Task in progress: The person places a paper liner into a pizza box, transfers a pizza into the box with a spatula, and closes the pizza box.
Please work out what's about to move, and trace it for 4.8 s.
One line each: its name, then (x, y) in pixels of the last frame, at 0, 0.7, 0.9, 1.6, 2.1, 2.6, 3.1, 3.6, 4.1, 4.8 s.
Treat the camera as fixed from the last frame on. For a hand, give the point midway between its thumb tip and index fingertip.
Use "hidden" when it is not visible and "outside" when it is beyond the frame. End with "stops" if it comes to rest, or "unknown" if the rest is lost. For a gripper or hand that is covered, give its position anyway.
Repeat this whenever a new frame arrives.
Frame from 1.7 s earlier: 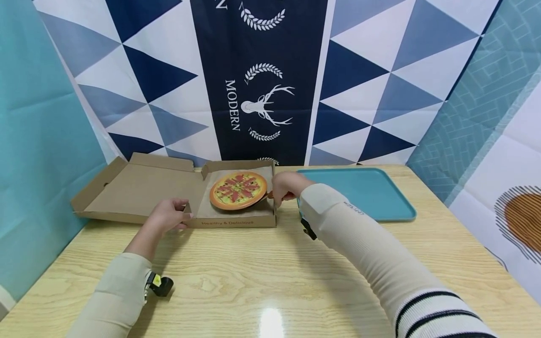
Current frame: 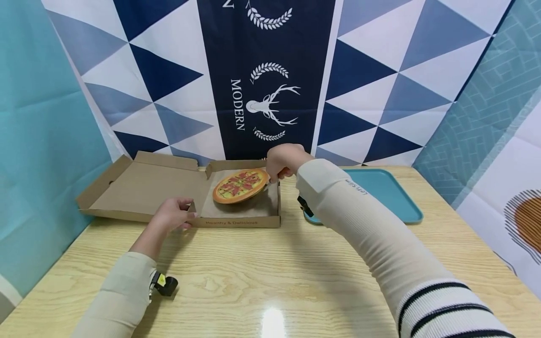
metal spatula with wooden handle: (268, 184) (275, 190) (277, 190) (283, 190) (294, 187) (305, 184) (312, 192) (330, 191) (360, 201) (397, 211)
right hand: (285, 179) (300, 181) (305, 179) (309, 172) (315, 157) (342, 170) (353, 201) (359, 216) (389, 230) (424, 237)

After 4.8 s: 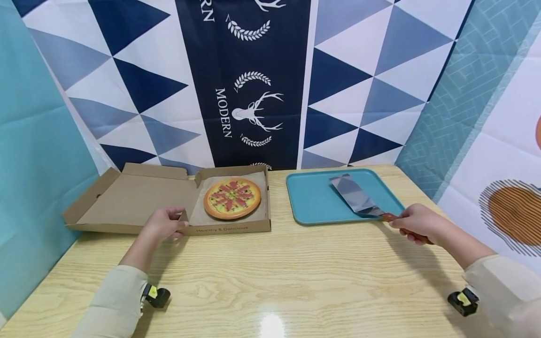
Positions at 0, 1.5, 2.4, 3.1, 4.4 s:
metal spatula with wooden handle: (369, 208) hidden (385, 212) stops
left hand: (194, 218) (193, 217) (193, 218) (190, 217) (132, 225)

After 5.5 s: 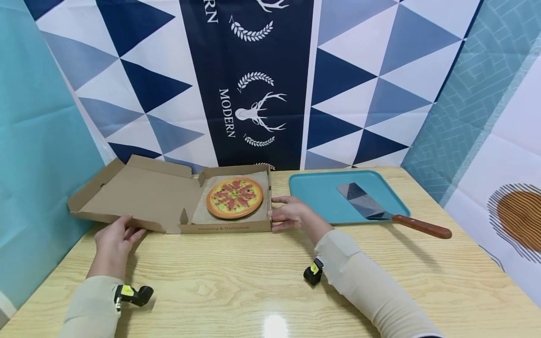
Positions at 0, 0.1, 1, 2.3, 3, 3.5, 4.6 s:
round toy pizza: (235, 197) (235, 197) (236, 202) (236, 207) (236, 209) (236, 211) (235, 215)
left hand: (132, 216) (131, 215) (137, 208) (141, 202) (143, 201) (147, 199) (148, 197)
right hand: (279, 207) (278, 208) (278, 216) (275, 228) (273, 234) (270, 240) (270, 245)

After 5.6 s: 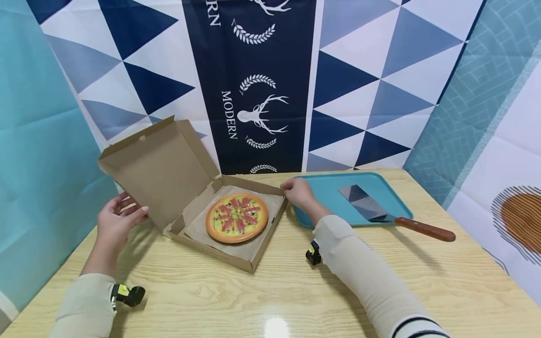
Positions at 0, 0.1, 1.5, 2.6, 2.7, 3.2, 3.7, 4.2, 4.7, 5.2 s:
round toy pizza: (238, 217) (237, 218) (237, 226) (241, 232) (242, 232) (246, 230) (251, 229) stops
cardboard pizza box: (194, 200) (195, 200) (201, 201) (216, 200) (218, 200) (225, 197) (236, 195) (244, 193) stops
left hand: (148, 199) (149, 198) (156, 193) (173, 183) (174, 182) (186, 175) (197, 172) (206, 167) (211, 165) (211, 164)
right hand: (292, 189) (293, 191) (299, 208) (307, 222) (308, 223) (312, 227) (317, 233) (319, 236) (318, 240) (315, 228)

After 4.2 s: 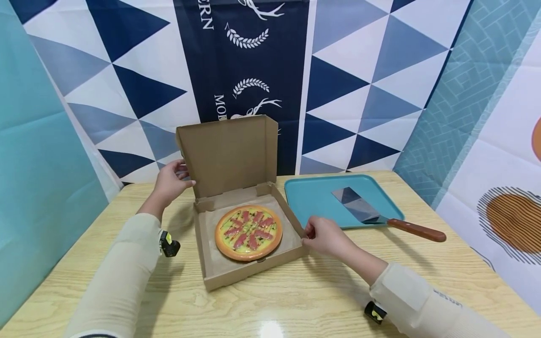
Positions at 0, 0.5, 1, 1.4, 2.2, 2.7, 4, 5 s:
cardboard pizza box: (238, 197) (242, 197) (241, 197) (242, 197) (242, 197) (241, 195) (243, 206) (245, 213)
left hand: (199, 171) (205, 169) (204, 168) (203, 169) (206, 165) (205, 160) (206, 185) (200, 196)
right hand: (315, 239) (314, 243) (311, 231) (304, 179) (289, 146) (285, 141) (297, 161) (303, 170)

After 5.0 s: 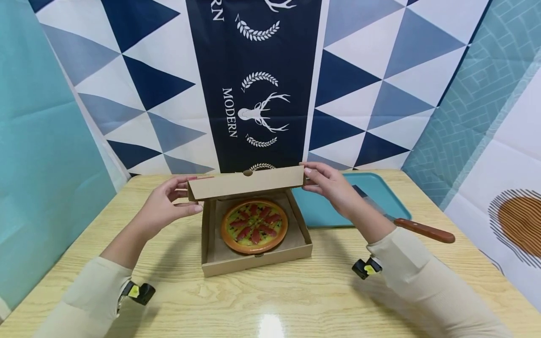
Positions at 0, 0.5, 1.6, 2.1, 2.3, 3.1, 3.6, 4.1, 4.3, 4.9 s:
left hand: (207, 190) (206, 189) (212, 195) (216, 212) (217, 220) (217, 229) (225, 217) (229, 225) (230, 228) (230, 232)
right hand: (311, 167) (308, 176) (303, 187) (304, 203) (304, 210) (306, 218) (295, 205) (293, 218) (294, 220) (293, 224)

